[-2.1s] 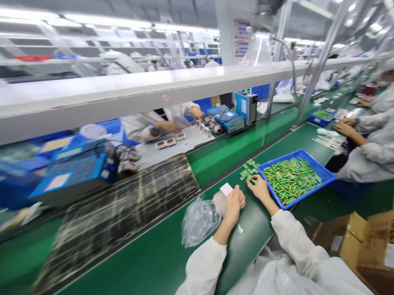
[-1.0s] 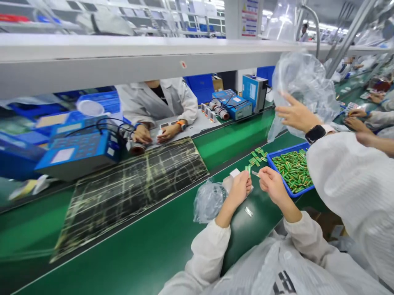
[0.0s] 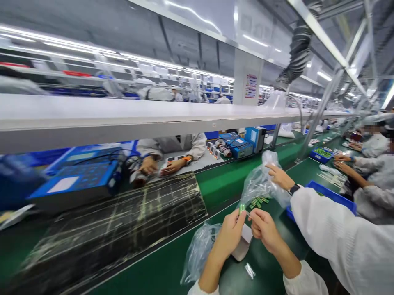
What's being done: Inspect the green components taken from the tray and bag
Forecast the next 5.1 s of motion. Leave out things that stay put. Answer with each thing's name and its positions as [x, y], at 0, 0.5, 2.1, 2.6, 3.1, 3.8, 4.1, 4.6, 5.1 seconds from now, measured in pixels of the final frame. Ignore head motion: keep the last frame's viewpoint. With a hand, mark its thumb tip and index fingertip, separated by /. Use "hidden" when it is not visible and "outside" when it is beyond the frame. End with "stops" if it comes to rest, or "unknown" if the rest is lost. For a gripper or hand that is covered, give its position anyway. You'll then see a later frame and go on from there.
small yellow-handled blade tool: [249, 215] [243, 212] hidden hidden [241, 214] [253, 214] [257, 217] [261, 212] [264, 206]
small bunch of green circuit boards: [242, 209] [236, 206] [235, 215] [236, 222] [238, 230] [243, 226] [243, 227] [248, 222] [253, 212]
left hand: [245, 210]/[243, 222] [242, 208]/[238, 220] [242, 226]/[236, 232] unknown

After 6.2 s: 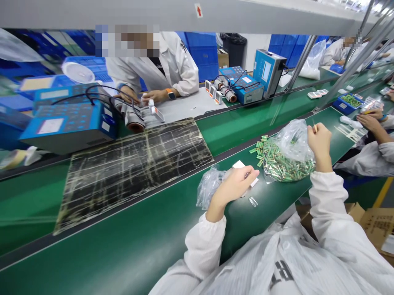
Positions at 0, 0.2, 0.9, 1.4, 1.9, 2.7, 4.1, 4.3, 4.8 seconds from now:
small yellow-handled blade tool: [314, 129] hidden hidden hidden [270, 173] [267, 179] hidden hidden [296, 177]
small bunch of green circuit boards: hidden hidden [258, 163] [262, 163] [255, 174] [260, 179] [291, 214] [290, 196] [287, 188]
left hand: [258, 171]/[251, 183] [266, 172]/[263, 182] [261, 162]/[261, 163] [266, 169]/[257, 177] [261, 168]/[254, 177] [267, 181]/[258, 189] [293, 211]/[276, 212] [296, 200]/[280, 208] [294, 192]/[280, 194]

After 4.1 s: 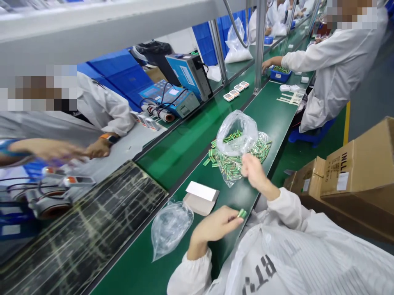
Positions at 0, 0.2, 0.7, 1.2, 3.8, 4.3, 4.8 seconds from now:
small crumpled clear plastic bag: [171, 227] [171, 227] [171, 227] [171, 227] [171, 227] [171, 227] [154, 228]
small yellow-handled blade tool: hidden hidden [231, 178] [229, 179] hidden [187, 221] [167, 212]
small bunch of green circuit boards: [242, 214] [236, 197] [231, 191] [232, 191] hidden hidden hidden
left hand: [241, 211]/[228, 220] [239, 200]/[231, 213] [236, 192]/[226, 200] [231, 189]/[230, 199] [208, 215]/[216, 224] [189, 227]/[202, 228] [167, 215]/[171, 211]

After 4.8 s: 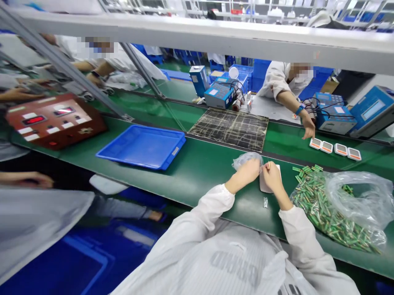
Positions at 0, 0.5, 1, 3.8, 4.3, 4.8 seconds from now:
small crumpled clear plastic bag: [245, 160] [246, 159] [254, 159] [245, 181] stops
small yellow-handled blade tool: [267, 167] [266, 169] hidden [287, 190] [287, 190] hidden
left hand: [258, 165]/[258, 166] [257, 164]/[257, 159] [255, 163]/[256, 160] [244, 201]/[247, 197] [285, 227]/[288, 226] [297, 174]/[296, 170]
right hand: [264, 166]/[267, 170] [256, 171]/[263, 176] [260, 170]/[267, 176] unknown

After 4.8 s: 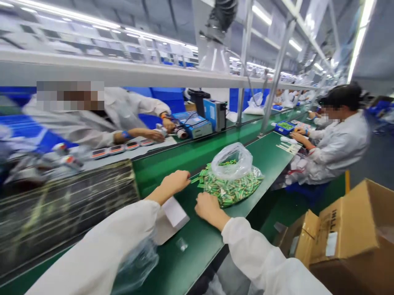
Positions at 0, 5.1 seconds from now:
small crumpled clear plastic bag: [137, 264] [123, 253]
left hand: [194, 179]/[191, 177] [110, 288]/[96, 268]
right hand: [201, 202]/[202, 199] [146, 252]/[140, 261]

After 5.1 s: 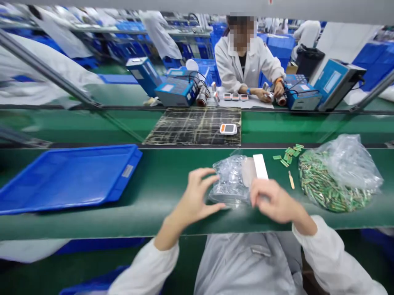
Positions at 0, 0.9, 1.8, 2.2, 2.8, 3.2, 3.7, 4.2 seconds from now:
small crumpled clear plastic bag: [231, 180] [232, 169] [231, 160] [229, 168] [214, 158] [209, 149] [206, 158] [206, 158]
small yellow-handled blade tool: [291, 180] [291, 180] [291, 180] [291, 180] [291, 177] [291, 174] [291, 175] [308, 185]
left hand: [224, 198]/[221, 181] [231, 143]/[228, 148] [219, 147]/[216, 151] [220, 157]/[218, 161] [201, 158]/[198, 160] [211, 154]/[202, 150] [266, 168]/[267, 166] [284, 171]/[283, 172]
right hand: [252, 201]/[251, 208] [236, 156]/[233, 158] [254, 201]/[251, 196] [244, 175]/[238, 171] [251, 171]/[245, 168] [291, 177]/[289, 175] [291, 178]/[290, 175] [307, 187]/[303, 184]

